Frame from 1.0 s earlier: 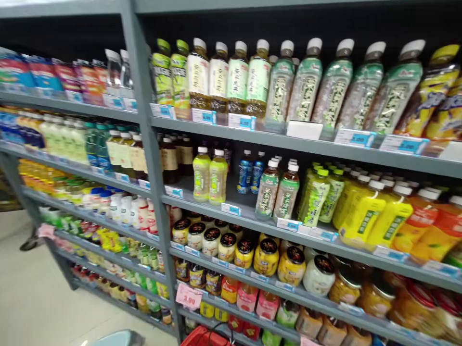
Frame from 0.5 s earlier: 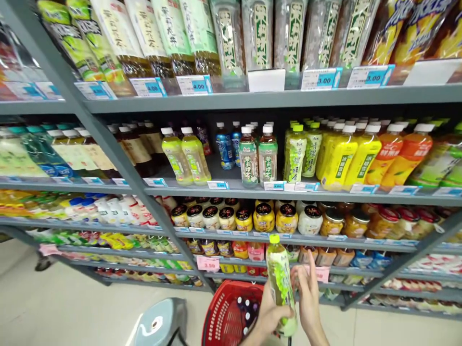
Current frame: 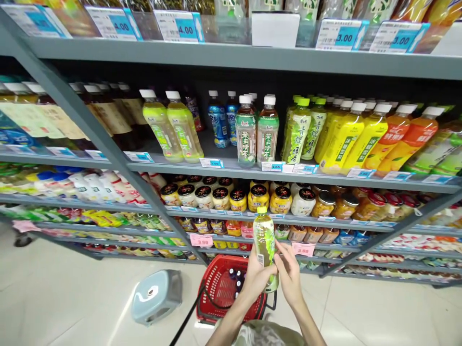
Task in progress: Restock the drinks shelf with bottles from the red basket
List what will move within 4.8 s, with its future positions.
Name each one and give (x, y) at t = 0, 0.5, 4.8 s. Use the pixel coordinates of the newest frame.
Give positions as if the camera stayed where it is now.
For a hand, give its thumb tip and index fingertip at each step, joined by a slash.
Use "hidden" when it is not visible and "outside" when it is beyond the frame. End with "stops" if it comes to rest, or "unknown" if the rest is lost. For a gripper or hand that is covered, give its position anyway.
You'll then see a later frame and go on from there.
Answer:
green grape tea bottle with green cap: (265, 248) (259, 261) (320, 137)
left hand: (276, 269)/(272, 243) (258, 283)/(270, 255) unknown
right hand: (276, 255)/(275, 240) (272, 249)/(270, 234) (306, 153)/(326, 147)

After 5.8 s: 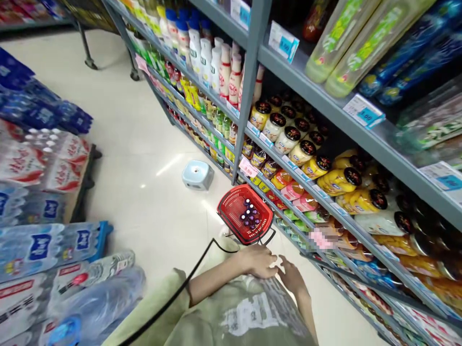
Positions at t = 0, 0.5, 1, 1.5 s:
left hand: (278, 273)/(272, 265) (246, 259)/(248, 252) unknown
right hand: (276, 262)/(277, 255) (257, 245)/(258, 240) (254, 242)/(250, 237) (242, 226)/(245, 226)

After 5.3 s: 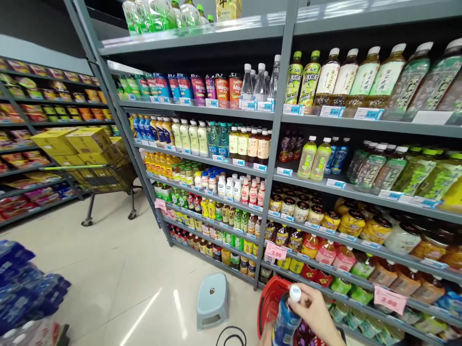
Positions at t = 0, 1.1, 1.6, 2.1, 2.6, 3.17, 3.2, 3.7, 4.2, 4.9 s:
blue-label iced tea bottle with white cap: (287, 320) (372, 272) (372, 281) (380, 280) (384, 283) (382, 282) (381, 282) (377, 278) stops
right hand: (289, 304)/(286, 294) (377, 266)/(362, 269) (375, 267)/(361, 264) (380, 268)/(372, 266) (382, 268)/(379, 270) (393, 270)/(378, 272) (393, 270)/(378, 273) (390, 267)/(367, 268) (387, 263)/(373, 263) (381, 262)/(370, 261)

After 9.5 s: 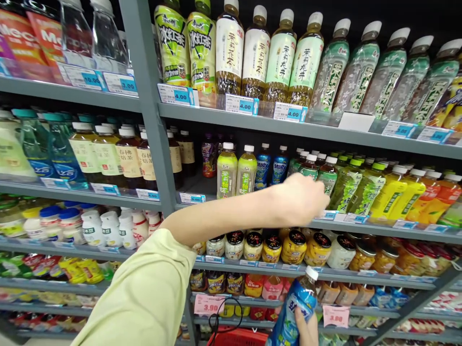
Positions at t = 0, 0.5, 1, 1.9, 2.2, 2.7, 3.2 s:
blue-label iced tea bottle with white cap: (295, 312) (295, 308) (289, 267) (284, 180) (285, 180) (277, 181) (278, 179)
left hand: (318, 215)/(316, 211) (309, 276)/(314, 269) (315, 244)/(303, 232) (300, 153)/(293, 154) (300, 157)/(294, 155) (292, 162)/(289, 160) (280, 175)/(288, 155)
right hand: (296, 301)/(291, 297) (296, 296)/(294, 281) (274, 312)/(273, 277) (250, 325)/(251, 303) (243, 340)/(243, 314) (238, 345)/(237, 323) (239, 336)/(238, 318)

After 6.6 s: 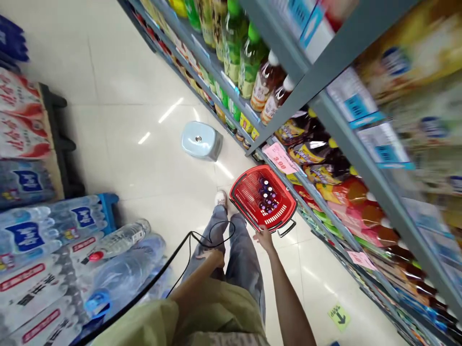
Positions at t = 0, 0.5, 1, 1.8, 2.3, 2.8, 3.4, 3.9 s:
second blue-label bottle with white cap: hidden hidden hidden (261, 194) (256, 199) (254, 207) (264, 239) (275, 275)
right hand: (254, 229)/(257, 226) (258, 202)/(260, 201) (265, 199)/(269, 197) (261, 196)/(263, 195) (255, 200)/(254, 200) (253, 211)/(252, 211) (261, 242)/(263, 245) (271, 277)/(273, 280)

